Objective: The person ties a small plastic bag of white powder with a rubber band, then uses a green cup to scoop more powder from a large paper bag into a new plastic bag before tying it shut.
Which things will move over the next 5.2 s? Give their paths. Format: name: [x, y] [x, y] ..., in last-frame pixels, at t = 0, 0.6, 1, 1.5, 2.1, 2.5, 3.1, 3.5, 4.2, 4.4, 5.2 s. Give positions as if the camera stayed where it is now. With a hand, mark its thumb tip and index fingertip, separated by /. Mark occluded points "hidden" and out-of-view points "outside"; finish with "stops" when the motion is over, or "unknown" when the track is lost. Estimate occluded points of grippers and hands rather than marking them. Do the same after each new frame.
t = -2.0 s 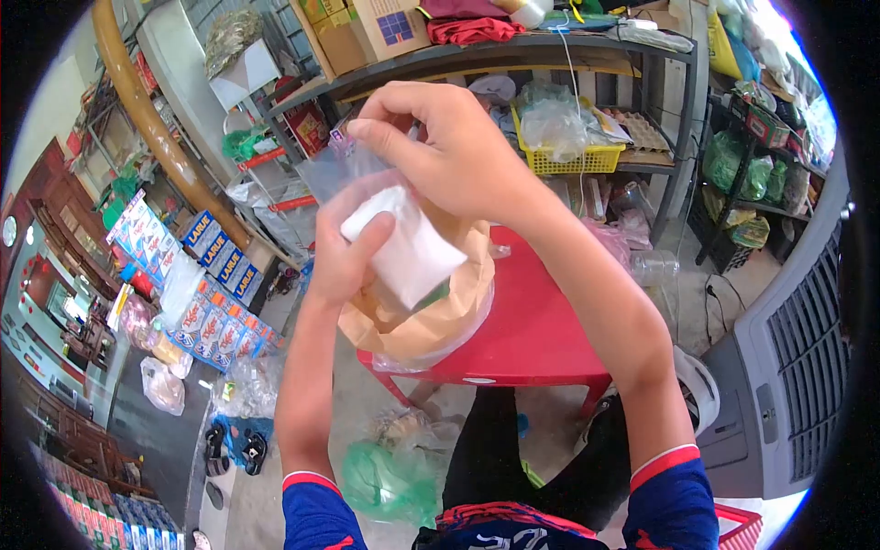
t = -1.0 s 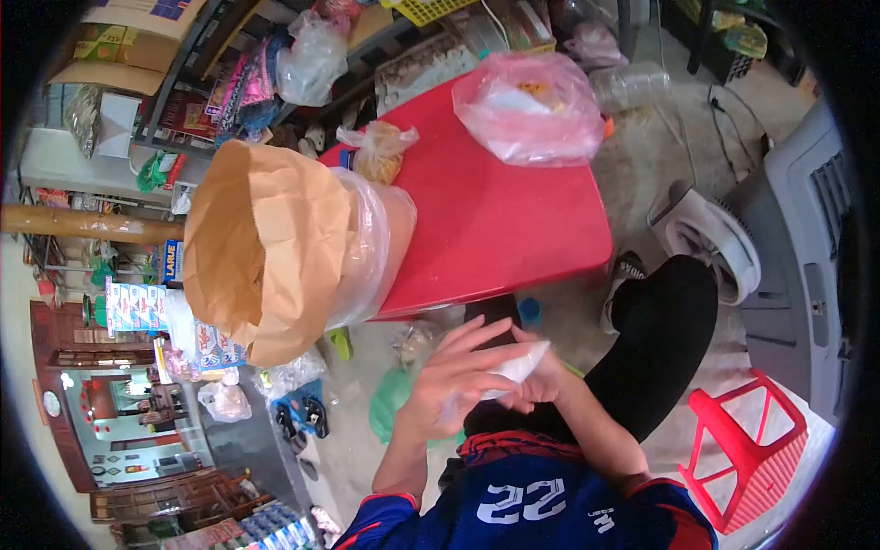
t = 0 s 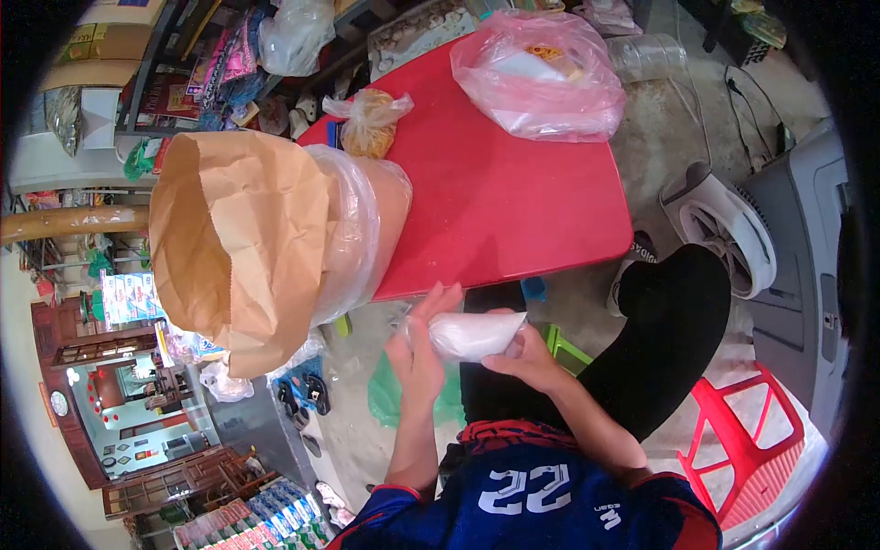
small plastic bag of white powder: [473, 334] [446, 288] [473, 260] [471, 263] [468, 269] [472, 277] [471, 353] [458, 383] [480, 345] [449, 313] [463, 248]
thin yellow rubber band: hidden hidden hidden hidden [462, 231] [470, 237] [425, 327] [454, 352] [439, 299] [450, 242] [436, 231]
left hand: [409, 313]/[439, 287] [415, 290]/[439, 255] [441, 243]/[458, 225] [447, 253]/[465, 237] [449, 271]/[469, 244] [453, 278]/[469, 253] [340, 355]/[426, 364] [373, 397]/[422, 407] [365, 314]/[424, 297] [361, 263]/[413, 235] [399, 225]/[425, 192]
right hand: [484, 362]/[482, 315] [568, 80]/[564, 76] [542, 56]/[553, 58] [542, 48]/[546, 46] [480, 241]/[477, 228] [482, 245]/[480, 232] [429, 306]/[397, 271] [521, 402]/[536, 388] [432, 367]/[379, 271] [429, 318]/[393, 215] [437, 270]/[436, 236]

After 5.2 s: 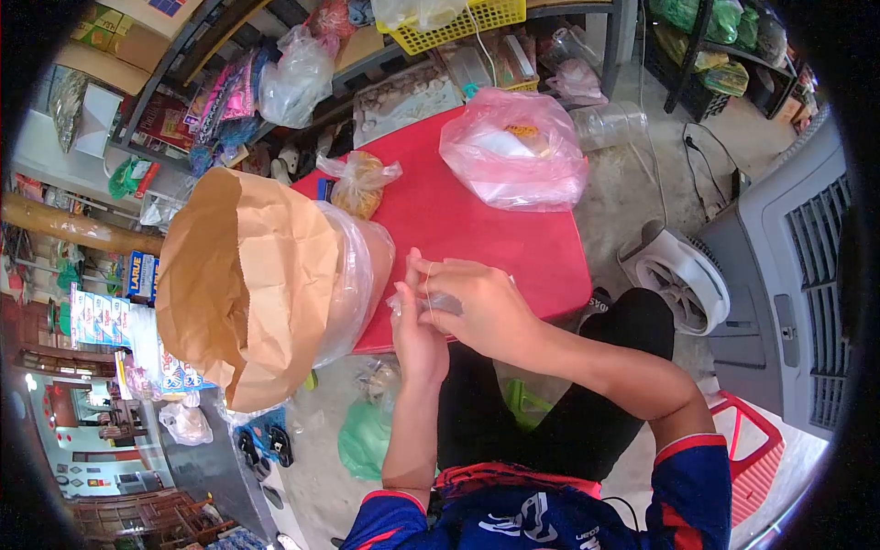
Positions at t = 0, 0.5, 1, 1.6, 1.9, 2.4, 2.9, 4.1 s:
small plastic bag of white powder: [448, 302] [473, 295] [461, 324] [455, 285] [457, 302] [455, 297] [454, 311] [456, 320]
thin yellow rubber band: [428, 287] [428, 282] [424, 276] [409, 266] [422, 270] [437, 277] [446, 278] [451, 283]
left hand: [397, 281]/[415, 253] [415, 284]/[417, 250] [441, 309]/[424, 292] [381, 286]/[381, 246] [424, 275]/[402, 239] [448, 288]/[435, 236] [453, 302]/[456, 263] [433, 309]/[434, 298]
right hand: [430, 320]/[430, 291] [436, 310]/[433, 302] [450, 320]/[449, 314] [445, 270]/[445, 267] [442, 279]/[446, 274] [452, 285]/[445, 269] [471, 307]/[459, 294] [451, 308]/[430, 286]

